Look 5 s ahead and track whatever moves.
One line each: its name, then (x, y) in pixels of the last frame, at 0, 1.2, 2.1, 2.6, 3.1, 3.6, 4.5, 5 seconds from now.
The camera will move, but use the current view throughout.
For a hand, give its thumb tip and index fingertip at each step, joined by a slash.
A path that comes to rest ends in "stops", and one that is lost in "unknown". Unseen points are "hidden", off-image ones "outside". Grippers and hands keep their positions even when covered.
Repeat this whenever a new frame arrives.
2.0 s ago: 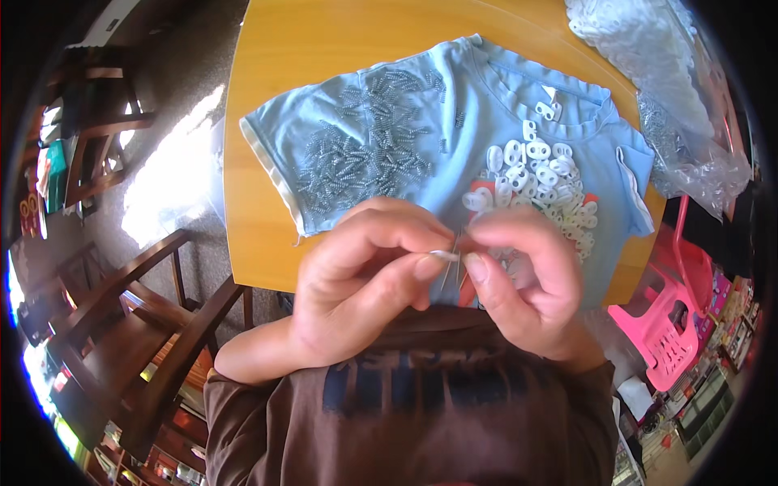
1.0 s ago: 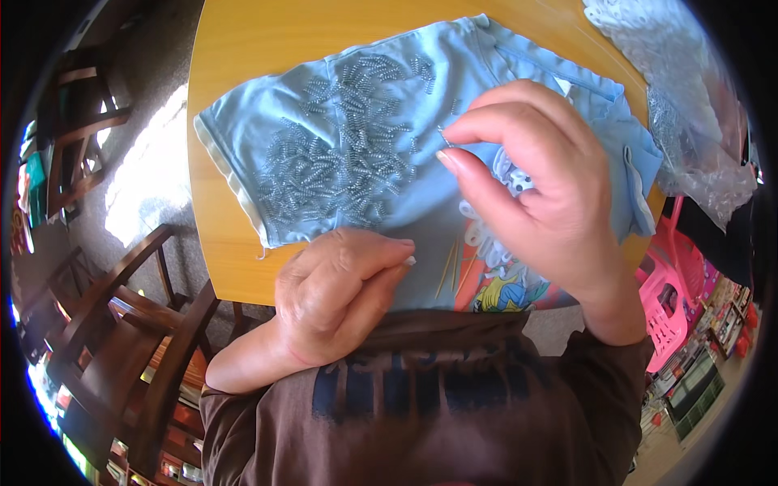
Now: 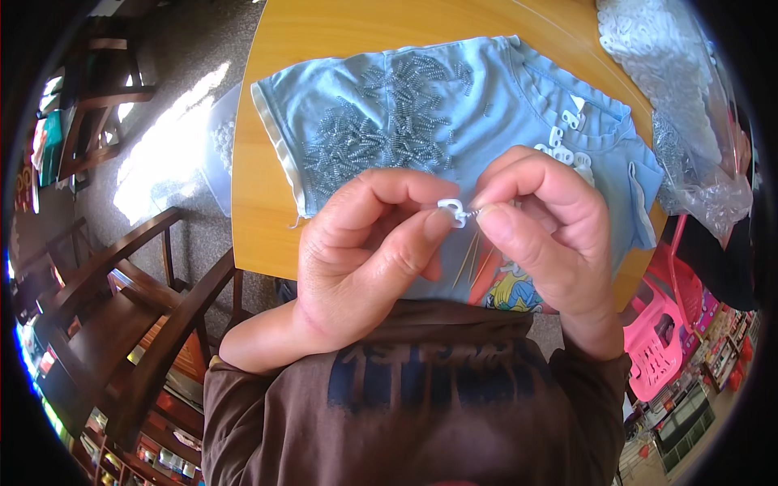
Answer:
white plastic cord lock plunger: (452, 211) (466, 205) (468, 247) (477, 334) (465, 416) (478, 396) (484, 397) (488, 405)
small metal spring: (473, 214) (490, 209) (490, 252) (495, 348) (479, 433) (490, 414) hidden hidden
white oval cord lock housing: hidden hidden (527, 258) (528, 344) (497, 419) (502, 408) (499, 399) (499, 401)
left hand: (435, 219)/(440, 190) (453, 218)/(456, 189) (458, 254)/(458, 231) (465, 338)/(469, 318) (452, 419)/(462, 410) (465, 400)/(473, 390) (472, 403)/(486, 382) (466, 404)/(495, 377)
right hand: (494, 216)/(488, 209) (510, 224)/(517, 203) (532, 261)/(547, 264) (536, 344)/(529, 334) (502, 421)/(504, 411) (515, 410)/(510, 400) (505, 395)/(512, 397) (489, 404)/(513, 411)

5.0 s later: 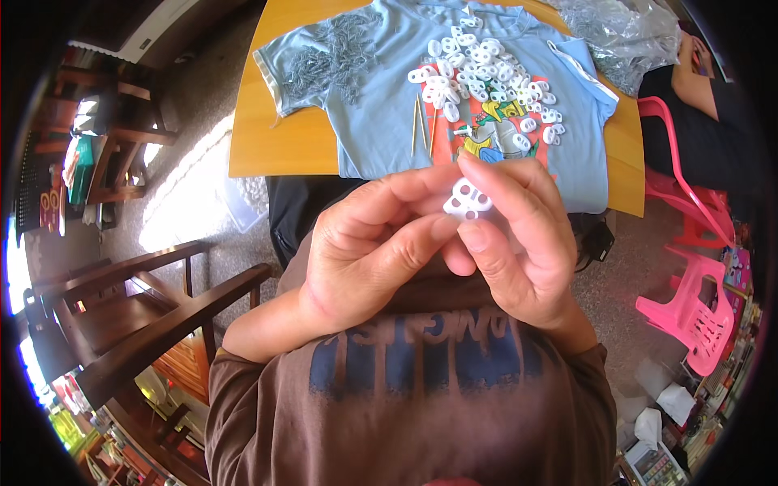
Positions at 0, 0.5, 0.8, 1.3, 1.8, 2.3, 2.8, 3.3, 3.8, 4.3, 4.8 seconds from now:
white plastic cord lock plunger: (461, 208) (473, 231) (478, 237) (473, 228) (470, 241) (466, 238) (464, 234) (468, 242) (475, 244) (461, 235) (459, 243)
white oval cord lock housing: (472, 194) (482, 217) (484, 223) (480, 218) (470, 223) (466, 224) (466, 222) (472, 226) (479, 228) (461, 227) (456, 225)
left hand: (437, 227)/(451, 162) (447, 245)/(465, 187) (448, 260)/(467, 204) (448, 247)/(464, 192) (450, 245)/(450, 194) (447, 243)/(435, 184) (447, 240)/(429, 180) (446, 261)/(440, 188) (458, 262)/(446, 215) (436, 248)/(438, 210) (440, 254)/(430, 181)
right hand: (469, 221)/(472, 153) (470, 244)/(471, 170) (479, 254)/(472, 178) (478, 246)/(471, 175) (479, 227)/(466, 179) (474, 230)/(459, 191) (465, 236)/(457, 192) (456, 262)/(460, 201) (468, 260)/(466, 200) (459, 246)/(452, 194) (472, 227)/(452, 199)

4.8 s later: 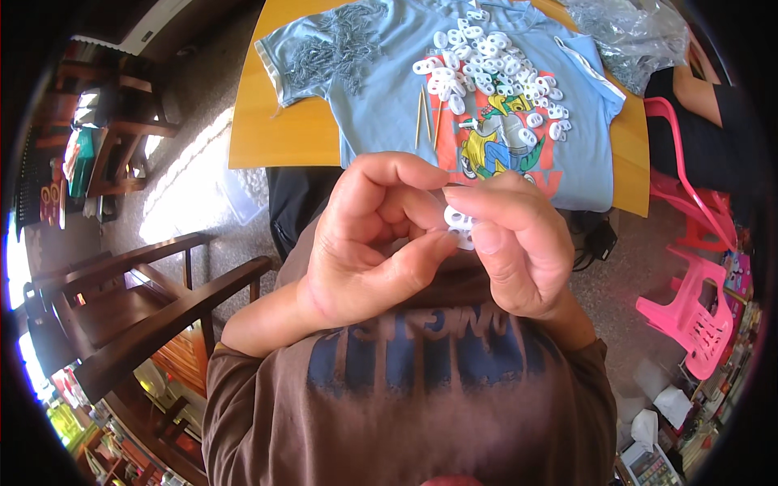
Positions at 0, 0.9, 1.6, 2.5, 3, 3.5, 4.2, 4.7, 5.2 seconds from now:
white plastic cord lock plunger: (462, 238) (470, 222) (471, 224) (473, 235) (467, 235) (465, 236) (268, 147) hidden hidden
white oval cord lock housing: (459, 219) (475, 208) (475, 215) (475, 222) (468, 226) (465, 228) (266, 141) hidden hidden
left hand: (443, 249)/(433, 173) (440, 233)/(432, 165) (441, 243)/(446, 200) (461, 251)/(467, 193) (446, 245)/(452, 207) (439, 250)/(448, 210) (253, 152)/(263, 139) (206, 181)/(198, 181) (276, 85)/(276, 61)
right hand: (476, 222)/(456, 192) (458, 243)/(469, 177) (463, 240)/(466, 184) (469, 252)/(466, 182) (464, 246)/(456, 195) (460, 250)/(455, 190) (469, 248)/(447, 224) (520, 215)/(474, 187) (636, 162)/(608, 140)

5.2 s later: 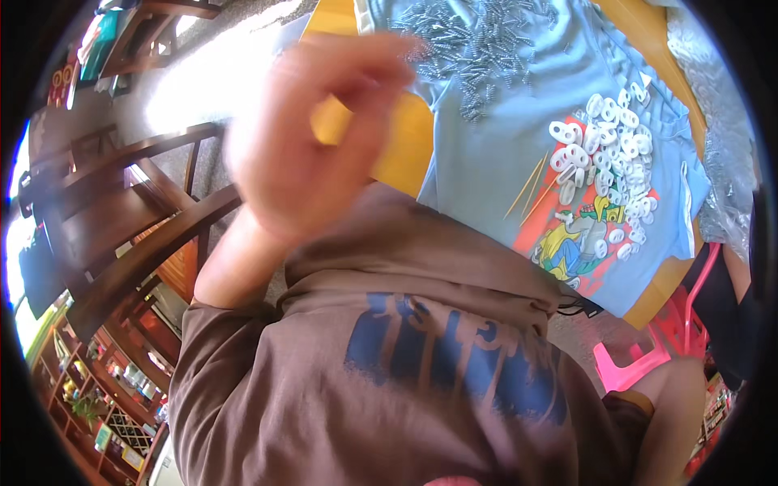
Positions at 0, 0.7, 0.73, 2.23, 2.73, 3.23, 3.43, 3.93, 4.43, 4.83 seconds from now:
white plastic cord lock plunger: hidden hidden hidden (623, 211) (583, 210) (547, 163) (552, 166) (538, 147) (536, 140) (535, 141)
left hand: (377, 84)/(392, 46) (518, 172)/(539, 155) (518, 174)/(540, 156) (604, 209)/(609, 196) (562, 205)/(568, 199) (542, 176)/(549, 168) (545, 177)/(547, 163) (531, 151)/(529, 149) (530, 144)/(528, 142) (523, 143)/(527, 143)
right hand: (631, 427)/(622, 438) (668, 438)/(648, 456) (669, 439)/(648, 458) (620, 229)/(637, 196) (584, 219)/(595, 191) (582, 157)/(597, 118) (605, 77)/(607, 63) (575, 61)/(588, 60) (574, 64)/(588, 61) (587, 60)/(596, 62)

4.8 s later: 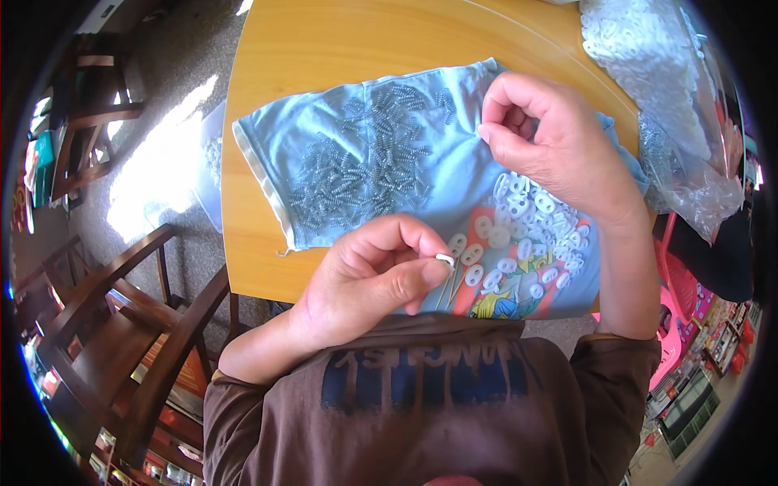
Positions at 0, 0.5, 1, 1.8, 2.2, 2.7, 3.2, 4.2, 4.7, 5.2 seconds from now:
white plastic cord lock plunger: (446, 260) (439, 230) (435, 226) (441, 228) (433, 222) (440, 224) (459, 226) (450, 290) (461, 363) (447, 412)
small metal spring: (479, 130) (477, 207) (453, 229) (453, 232) (447, 225) (453, 227) (473, 226) (464, 286) (475, 366) (461, 415)
white oval cord lock housing: hidden hidden hidden hidden hidden hidden hidden (520, 252) (501, 366) (476, 423)
left hand: (435, 268)/(440, 263) (426, 239)/(431, 221) (425, 242)/(430, 224) (427, 245)/(430, 233) (424, 242)/(427, 227) (429, 242)/(430, 222) (451, 236)/(449, 216) (439, 296)/(441, 280) (451, 367)/(458, 348) (440, 415)/(446, 406)
right hand: (491, 135)/(501, 134) (493, 215)/(498, 180) (474, 235)/(473, 210) (477, 235)/(480, 227) (468, 232)/(467, 215) (469, 240)/(472, 224) (520, 246)/(518, 215) (520, 260)/(532, 257) (512, 373)/(493, 343) (485, 433)/(477, 405)

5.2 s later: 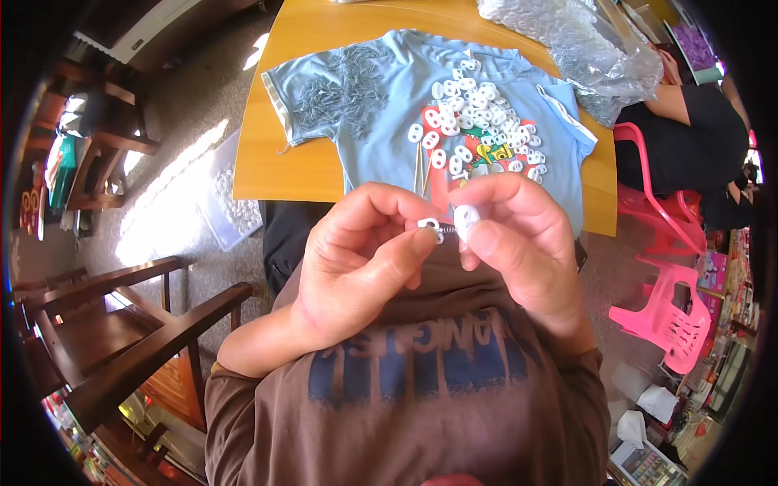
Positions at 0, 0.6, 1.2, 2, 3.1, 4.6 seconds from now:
white plastic cord lock plunger: (430, 228) (454, 234) (458, 234) (470, 245) (470, 269) hidden
small metal spring: (447, 228) (466, 234) hidden hidden hidden hidden
white oval cord lock housing: (466, 222) (481, 232) (476, 229) (478, 235) (474, 261) hidden
left hand: (423, 234)/(425, 218) (449, 244)/(451, 226) (447, 248)/(453, 221) (449, 263)/(463, 214) (453, 280)/(451, 250) (193, 218)/(186, 215)
right hand: (482, 230)/(456, 197) (482, 241)/(481, 208) (480, 239)/(475, 202) (469, 256)/(473, 194) (473, 279)/(453, 231) (482, 101)/(472, 84)

